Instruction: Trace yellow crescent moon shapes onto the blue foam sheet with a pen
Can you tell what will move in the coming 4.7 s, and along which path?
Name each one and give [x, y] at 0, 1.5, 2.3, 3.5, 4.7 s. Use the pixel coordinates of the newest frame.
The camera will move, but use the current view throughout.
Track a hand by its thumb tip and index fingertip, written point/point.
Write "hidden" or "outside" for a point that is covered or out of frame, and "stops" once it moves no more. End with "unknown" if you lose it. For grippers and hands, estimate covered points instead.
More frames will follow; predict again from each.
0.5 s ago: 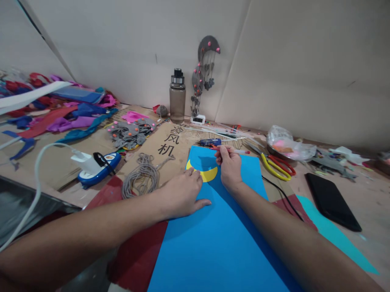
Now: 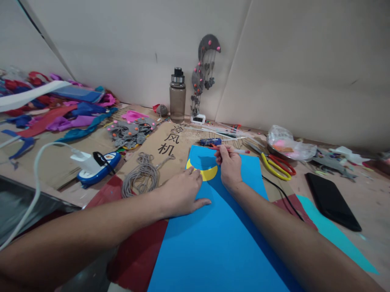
clear pen with red ends: [229, 150] [223, 152] [232, 150] [207, 153] [204, 153]
right hand: [222, 145]/[219, 149] [213, 148]/[211, 152] [222, 146]/[219, 148] [195, 154]/[194, 156] [196, 154]/[196, 157]

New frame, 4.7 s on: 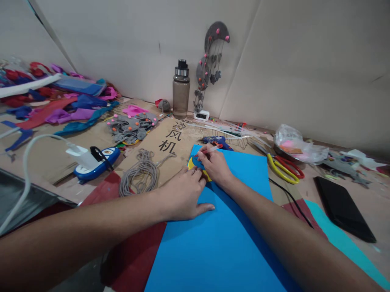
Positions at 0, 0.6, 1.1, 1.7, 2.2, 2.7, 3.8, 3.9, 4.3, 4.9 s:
left hand: [215, 208]/[206, 181] [215, 208]/[206, 181] [214, 208]/[205, 182] [209, 191]/[200, 178] [209, 193]/[201, 179] [208, 193]/[201, 179] [214, 213]/[203, 180] [214, 213]/[203, 180] [214, 212]/[203, 180] [212, 206]/[202, 180]

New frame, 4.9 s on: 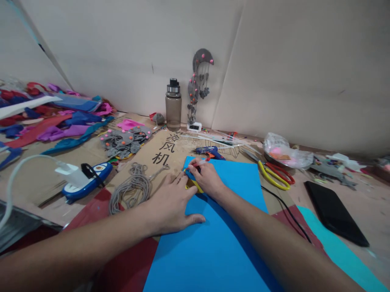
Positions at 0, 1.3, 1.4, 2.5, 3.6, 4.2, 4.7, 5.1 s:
left hand: [206, 219]/[196, 191] [203, 217]/[194, 190] [203, 217]/[195, 190] [203, 216]/[194, 193] [202, 216]/[195, 191] [196, 190]/[190, 188] [190, 186]/[188, 183] [190, 188]/[187, 185]

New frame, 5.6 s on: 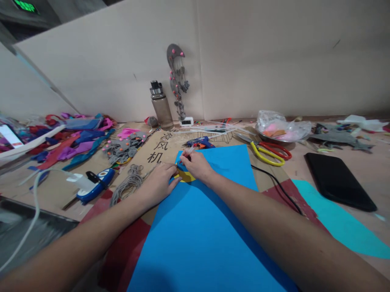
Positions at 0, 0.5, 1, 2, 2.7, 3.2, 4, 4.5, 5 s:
clear pen with red ends: [187, 154] [186, 154] [185, 154] [184, 155] [184, 155] [185, 155] [188, 151] [196, 158] [196, 159]

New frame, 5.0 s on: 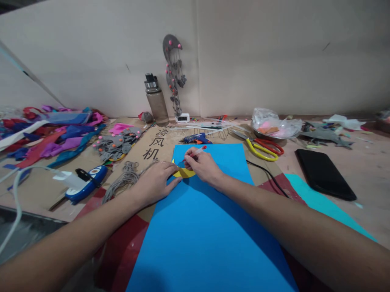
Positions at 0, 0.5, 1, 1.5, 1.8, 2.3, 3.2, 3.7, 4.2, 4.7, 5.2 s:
clear pen with red ends: [194, 155] [184, 152] [184, 151] [183, 152] [184, 151] [186, 152] [196, 152] [189, 152] [188, 153] [191, 152] [196, 153]
left hand: [181, 178]/[180, 171] [182, 180]/[179, 176] [181, 181]/[179, 175] [182, 181]/[178, 175] [182, 181]/[178, 175] [182, 181]/[178, 173] [182, 181]/[183, 173] [184, 186]/[181, 176] stops
right hand: [185, 157]/[185, 160] [178, 155]/[179, 161] [177, 156]/[177, 161] [177, 157]/[177, 161] [178, 157]/[177, 163] [180, 158]/[179, 163] [187, 156]/[187, 161] [182, 159]/[181, 165] [182, 159]/[181, 164] [185, 159]/[185, 164] [190, 159]/[189, 164]

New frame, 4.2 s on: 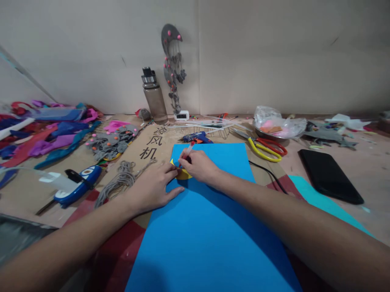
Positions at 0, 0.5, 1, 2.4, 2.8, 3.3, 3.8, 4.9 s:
clear pen with red ends: [188, 152] [191, 152] [196, 153] [201, 150] [201, 151] [203, 150] [205, 148] [207, 148]
left hand: [183, 188]/[180, 177] [183, 188]/[181, 176] [185, 188]/[183, 174] [191, 191]/[187, 172] [197, 195]/[187, 175] [199, 195]/[189, 174] [200, 193]/[191, 172] [203, 196]/[192, 173]
right hand: [181, 160]/[180, 165] [185, 160]/[184, 165] [189, 159]/[188, 165] [194, 159]/[193, 163] [193, 159]/[192, 163] [195, 158]/[195, 163] [197, 157]/[197, 161] [201, 155]/[201, 160]

